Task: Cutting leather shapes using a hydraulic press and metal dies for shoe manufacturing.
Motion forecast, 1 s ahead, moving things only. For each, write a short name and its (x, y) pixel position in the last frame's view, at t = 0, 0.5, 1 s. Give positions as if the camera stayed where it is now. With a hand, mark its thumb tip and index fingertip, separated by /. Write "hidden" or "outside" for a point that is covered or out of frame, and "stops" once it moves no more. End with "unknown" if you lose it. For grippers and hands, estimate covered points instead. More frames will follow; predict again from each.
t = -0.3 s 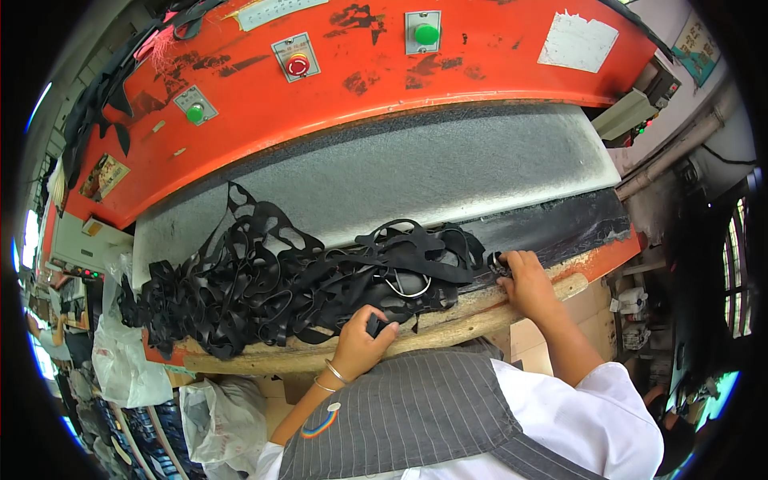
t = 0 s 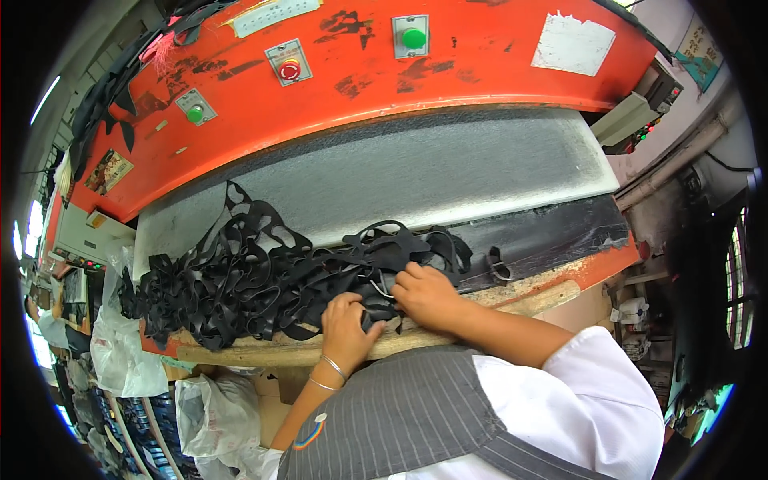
large metal cutting die: (384, 286) (429, 269) (448, 259)
small black cut leather pieces: (366, 320) (273, 297) (363, 310)
tangled black leather scraps: (286, 286) (268, 284) (281, 286)
left hand: (379, 325)/(361, 312) (293, 295)/(281, 297) (389, 313)/(373, 314)
right hand: (399, 306)/(401, 294) (451, 296)/(436, 292) (466, 287)/(456, 277)

